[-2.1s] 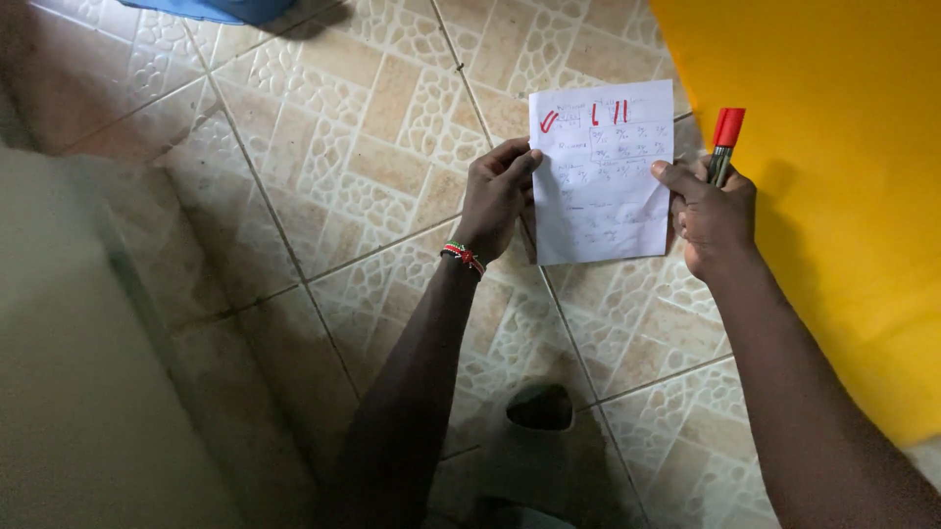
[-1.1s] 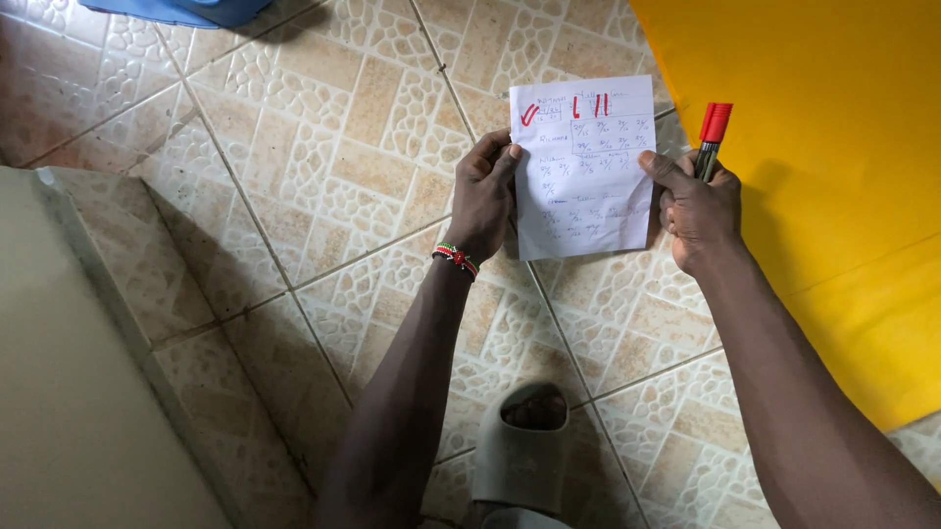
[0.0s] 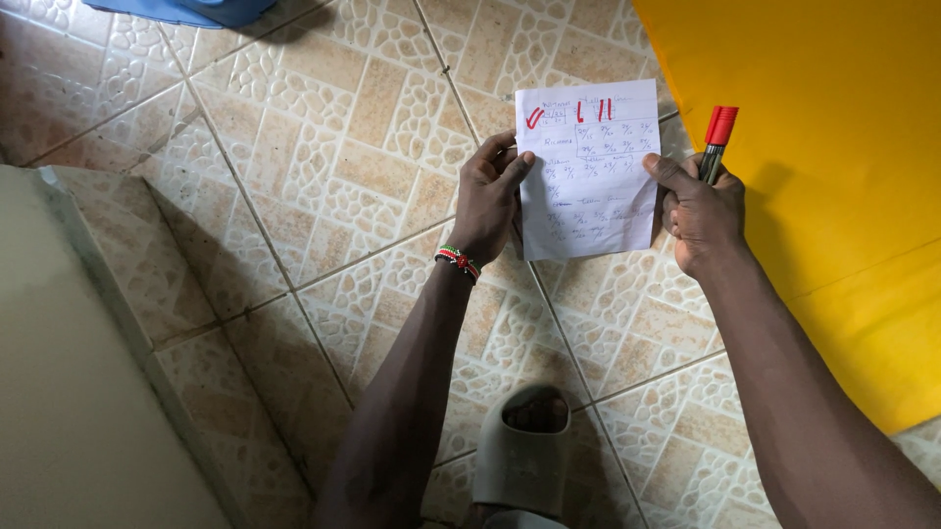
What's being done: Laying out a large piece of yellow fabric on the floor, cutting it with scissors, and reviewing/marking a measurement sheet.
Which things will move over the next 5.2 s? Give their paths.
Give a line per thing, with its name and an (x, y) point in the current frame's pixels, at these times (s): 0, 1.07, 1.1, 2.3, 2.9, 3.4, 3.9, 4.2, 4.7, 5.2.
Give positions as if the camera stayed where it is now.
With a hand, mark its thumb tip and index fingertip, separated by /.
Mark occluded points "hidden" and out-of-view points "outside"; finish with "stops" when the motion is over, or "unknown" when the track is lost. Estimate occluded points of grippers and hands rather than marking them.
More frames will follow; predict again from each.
left hand: (529, 153)/(527, 132) (537, 167)/(521, 124) (538, 167)/(522, 124) (539, 171)/(521, 127) (531, 172)/(512, 130) (541, 170)/(519, 129) (542, 171)/(520, 133) (534, 173)/(519, 138) (519, 171)/(516, 140) (516, 170)/(510, 139)
right hand: (654, 159)/(696, 186) (654, 159)/(696, 182) (653, 159)/(696, 182) (650, 153)/(693, 175) (641, 152)/(682, 172) (649, 158)/(691, 181) (651, 161)/(693, 187) (650, 163)/(692, 188) (654, 161)/(692, 188) (708, 138)/(697, 189)

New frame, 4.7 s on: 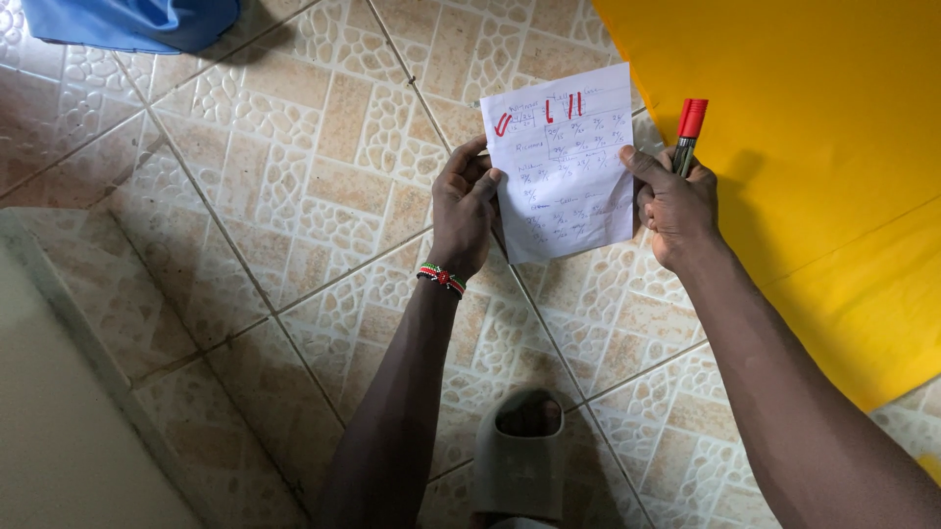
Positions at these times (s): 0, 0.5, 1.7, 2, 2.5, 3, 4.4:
white handwritten measurement sheet: (562, 163) (562, 152) (561, 153) (559, 153) (527, 140) stops
pair of red-capped markers: (687, 138) (698, 140) (693, 138) (690, 138) (700, 151) (557, 241) (566, 253)
left hand: (495, 169)/(489, 137) (492, 168)/(484, 137) (491, 162)/(483, 127) (491, 164)/(483, 130) (443, 156)/(431, 125) (478, 217)/(470, 190) (476, 208)/(466, 180)
right hand: (628, 152)/(667, 178) (679, 126)/(673, 178) (644, 139)/(661, 161) (643, 141)/(662, 166) (690, 138)/(674, 187) (564, 266)/(557, 234) (569, 269)/(559, 228)

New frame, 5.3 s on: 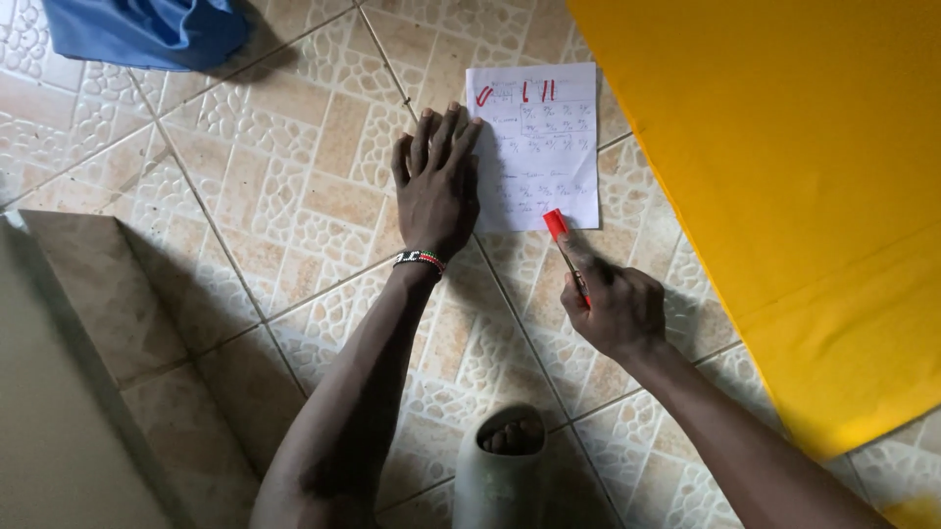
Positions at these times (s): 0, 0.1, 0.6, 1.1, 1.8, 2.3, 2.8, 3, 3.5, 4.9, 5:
pair of red-capped markers: (569, 259) (568, 259) (567, 260) (568, 259) (563, 259) (565, 259) (565, 257) (566, 255) (566, 253) (529, 256) (533, 255)
left hand: (476, 162)/(481, 121) (473, 161)/(477, 121) (465, 172)/(463, 128) (467, 171)/(466, 128) (465, 170)/(465, 127) (467, 168)/(467, 125) (468, 166)/(468, 121) (467, 165)/(467, 121) (467, 163)/(467, 118) (466, 161)/(459, 111) (466, 162)/(459, 112)
right hand: (568, 270)/(564, 241) (569, 270)/(565, 241) (577, 273)/(567, 230) (580, 273)/(570, 232) (576, 274)/(566, 230) (577, 275)/(567, 234) (576, 269)/(570, 225) (577, 270)/(570, 228) (577, 268)/(570, 226) (522, 275)/(510, 225) (532, 273)/(520, 226)

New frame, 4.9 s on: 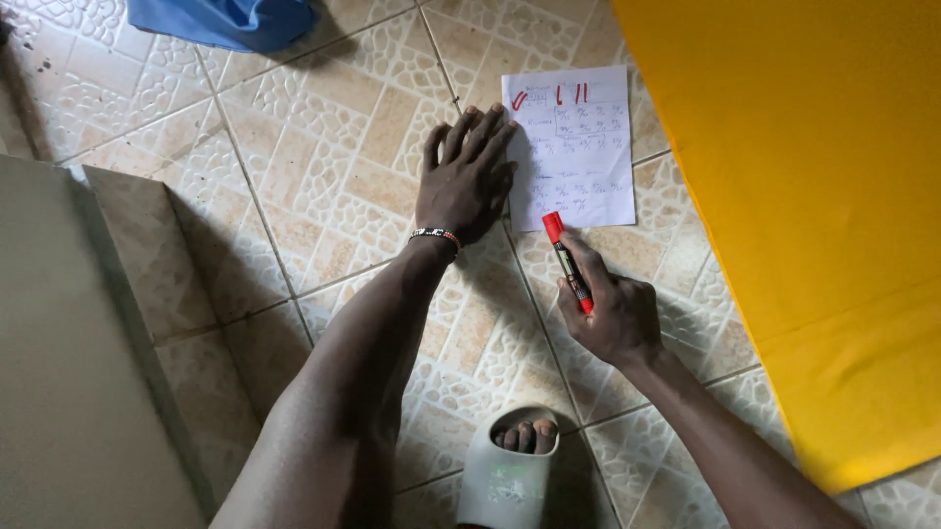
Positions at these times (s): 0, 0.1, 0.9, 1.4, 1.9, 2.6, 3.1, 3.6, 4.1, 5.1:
pair of red-capped markers: (568, 263) (569, 263) (562, 262) (567, 262) (567, 256) (580, 253) (579, 251) (579, 250) (578, 243) (596, 235)
right hand: (557, 281)/(554, 230) (565, 281)/(562, 233) (561, 277)/(557, 234) (566, 279)/(560, 237) (567, 274)/(560, 232) (580, 270)/(573, 230) (586, 272)/(581, 224) (586, 267)/(580, 218) (579, 262)/(569, 212) (603, 256)/(595, 209)

